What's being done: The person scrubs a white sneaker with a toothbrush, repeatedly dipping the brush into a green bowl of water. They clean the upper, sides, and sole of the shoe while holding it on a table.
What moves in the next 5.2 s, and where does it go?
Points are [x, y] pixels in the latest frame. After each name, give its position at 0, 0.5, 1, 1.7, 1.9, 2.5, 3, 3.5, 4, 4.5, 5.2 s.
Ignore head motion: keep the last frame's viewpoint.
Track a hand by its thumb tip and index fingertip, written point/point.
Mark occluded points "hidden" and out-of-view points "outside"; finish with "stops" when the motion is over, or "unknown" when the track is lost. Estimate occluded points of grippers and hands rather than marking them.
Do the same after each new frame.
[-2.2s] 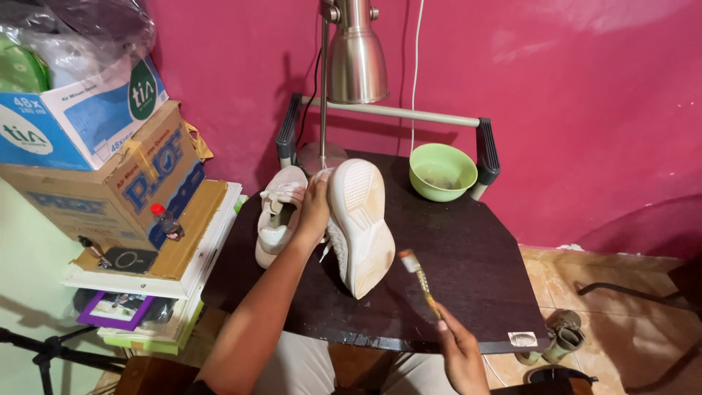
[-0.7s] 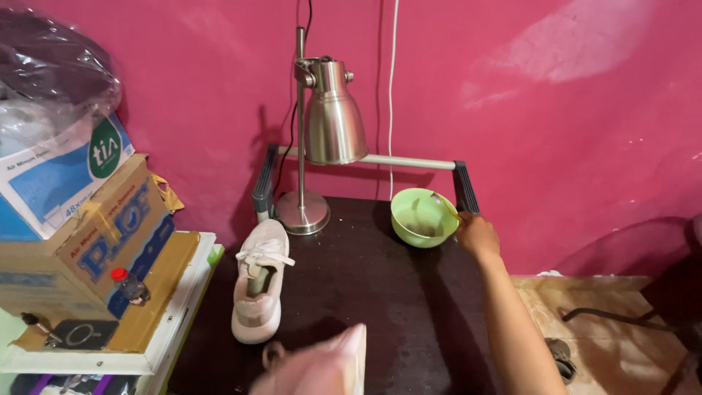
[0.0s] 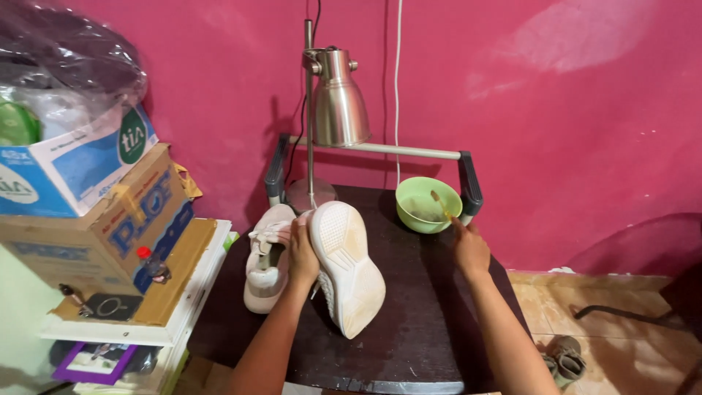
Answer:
white sneaker: [344, 268] [349, 272] [345, 275] [351, 268] [355, 267] [364, 270] [365, 270] [366, 269] [365, 270] [367, 273] [367, 276]
yellow toothbrush: [445, 213] [446, 210] [446, 215] [447, 245] [443, 278] [373, 261] [384, 244] [388, 243] [371, 265] [388, 254] [386, 259]
left hand: [307, 229]/[304, 215] [307, 221]/[311, 215] [300, 227]/[309, 221] [310, 219]/[322, 211] [315, 214]/[329, 207] [333, 217]/[344, 210] [336, 211]/[346, 210] [336, 213]/[343, 208] [334, 216]/[346, 208] [341, 213]/[353, 209] [339, 216]/[361, 223]
right hand: [459, 239]/[452, 220] [442, 244]/[453, 213] [449, 242]/[454, 217] [455, 271]/[442, 260] [447, 304]/[438, 298] [411, 295]/[388, 268] [413, 272]/[396, 259] [417, 272]/[401, 254] [411, 287]/[389, 274] [428, 285]/[404, 267] [440, 288]/[408, 266]

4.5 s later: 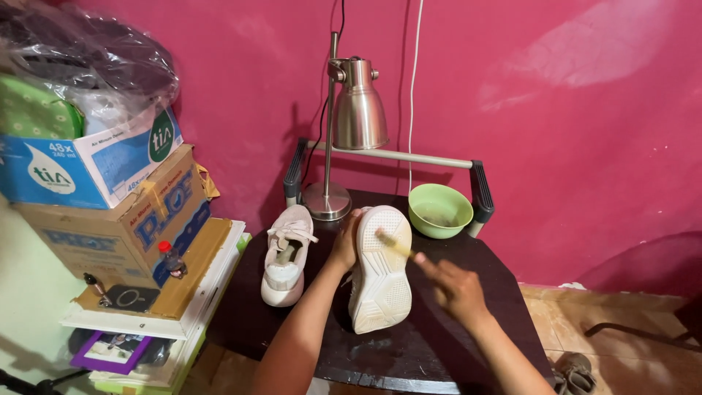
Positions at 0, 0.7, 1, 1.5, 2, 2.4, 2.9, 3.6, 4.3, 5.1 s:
yellow toothbrush: [403, 250] [400, 255] [401, 256] [413, 248] [400, 260] [400, 265] [403, 260] [423, 241] [392, 273] [433, 258]
left hand: [358, 210]/[369, 208] [356, 213]/[376, 221] [357, 214]/[376, 217] [358, 215]/[378, 218] [358, 214]/[379, 220] [361, 216]/[378, 221] [362, 215]/[380, 220] [361, 215]/[381, 220] [360, 226]/[366, 213] [373, 215]/[383, 212]
right hand: [440, 281]/[418, 262] [451, 285]/[421, 261] [449, 287]/[421, 264] [452, 282]/[429, 258] [443, 289]/[417, 269] [442, 293]/[418, 273] [447, 288]/[423, 267] [453, 283]/[431, 259] [430, 305]/[406, 278] [471, 284]/[448, 270]

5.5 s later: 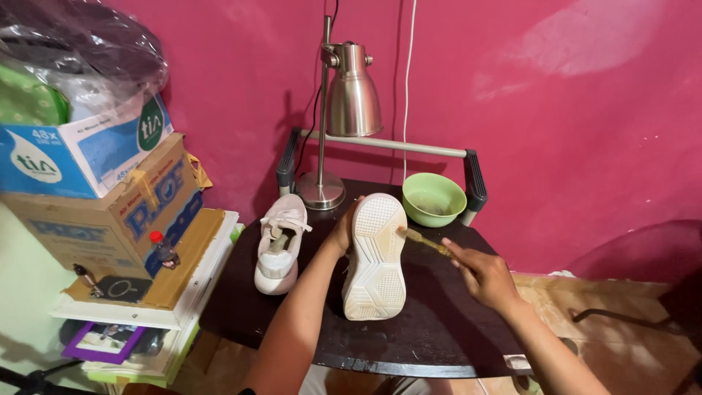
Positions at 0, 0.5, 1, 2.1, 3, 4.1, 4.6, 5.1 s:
yellow toothbrush: [431, 244] [419, 263] [423, 245] [388, 305] [422, 286] [384, 323] [403, 307] [386, 325]
left hand: [364, 199]/[374, 198] [376, 198]/[385, 197] [373, 198]/[382, 195] [351, 198]/[354, 218] [353, 198]/[357, 219] [350, 197]/[355, 218] [346, 198]/[352, 217] [348, 201]/[351, 222]
right hand: [455, 263]/[445, 248] [451, 272]/[437, 265] [452, 263]/[443, 254] [423, 312]/[404, 297] [450, 297]/[443, 284] [409, 333]/[398, 318] [429, 314]/[424, 302] [410, 330]/[403, 320]

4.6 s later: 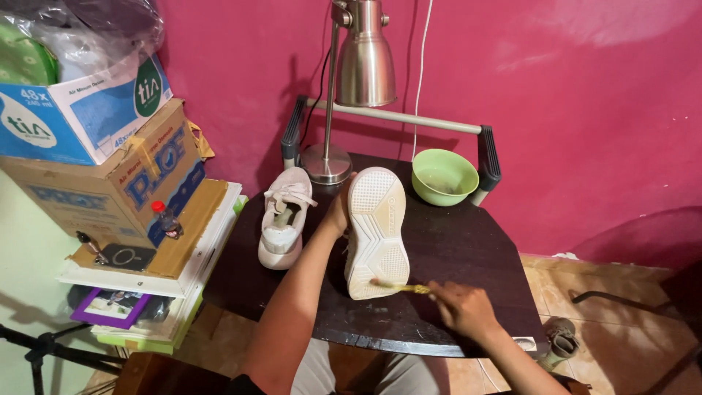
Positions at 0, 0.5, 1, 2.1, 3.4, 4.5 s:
yellow toothbrush: [407, 287] [389, 305] [426, 275] [417, 284] [415, 291] [389, 299]
left hand: [352, 174]/[358, 194] [354, 176]/[357, 199] [353, 175]/[358, 194] [369, 175]/[394, 182] [337, 173]/[353, 172] [349, 174]/[367, 177]
right hand: [434, 296]/[429, 284] [413, 311]/[406, 300] [453, 286]/[448, 276] [445, 291]/[445, 286] [440, 295]/[437, 286] [412, 299]/[410, 294]

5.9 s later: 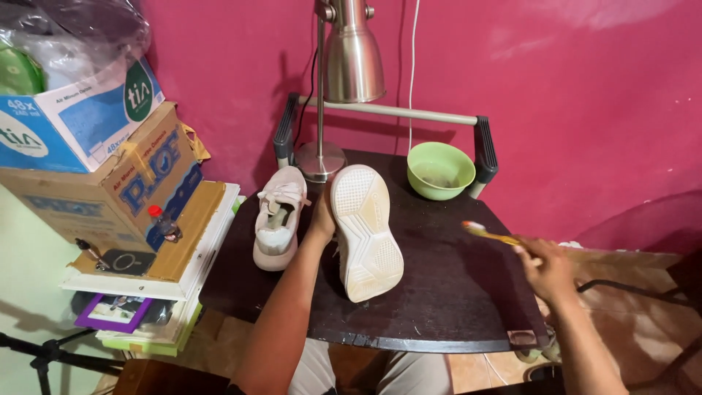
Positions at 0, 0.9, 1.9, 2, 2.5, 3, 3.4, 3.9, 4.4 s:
white sneaker: [365, 233] [368, 231] [375, 236] [377, 237] [384, 238] [377, 230] [370, 228] [370, 227] [376, 231]
yellow toothbrush: [497, 237] [542, 218] [455, 163] [457, 162] [474, 175] [453, 247] [406, 273] [390, 290] [397, 302]
left hand: [336, 178]/[351, 173] [341, 160]/[329, 168] [345, 194]/[354, 187] [351, 194]/[358, 188] [368, 180]/[380, 182] [356, 168]/[373, 174] [338, 166]/[358, 169] [338, 164]/[361, 170] [353, 170]/[372, 173]
right hand: [512, 248]/[513, 239] [545, 242]/[547, 232] [467, 174]/[462, 167] [471, 174]/[467, 168] [486, 194]/[483, 181] [463, 277]/[456, 265] [434, 286]/[425, 271] [423, 290]/[409, 282] [427, 302]/[414, 294]

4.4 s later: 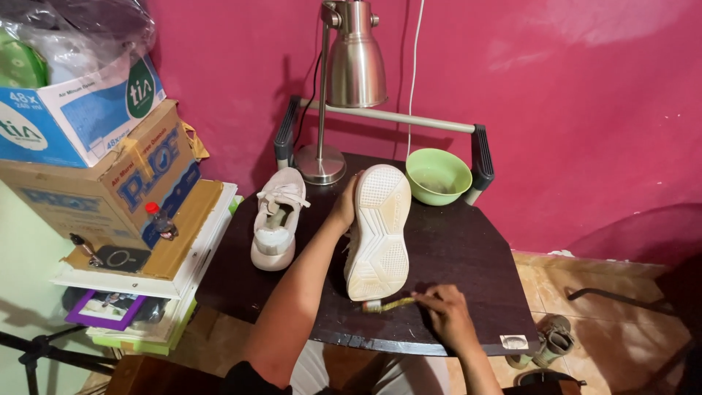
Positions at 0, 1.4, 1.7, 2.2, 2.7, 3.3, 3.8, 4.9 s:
yellow toothbrush: [396, 303] [394, 298] [395, 296] [413, 295] [395, 295] [407, 289] [410, 285] [393, 293]
left hand: [357, 172]/[375, 176] [359, 172]/[377, 179] [358, 170]/[376, 179] [361, 170]/[374, 188] [350, 170]/[368, 180] [345, 173]/[364, 181] stops
right hand: [425, 304]/[413, 295] [429, 310]/[413, 296] [429, 307]/[413, 300] [441, 302]/[434, 289] [431, 304]/[416, 301] [434, 294]/[427, 282] [438, 290]/[430, 278] [428, 297]/[412, 287]

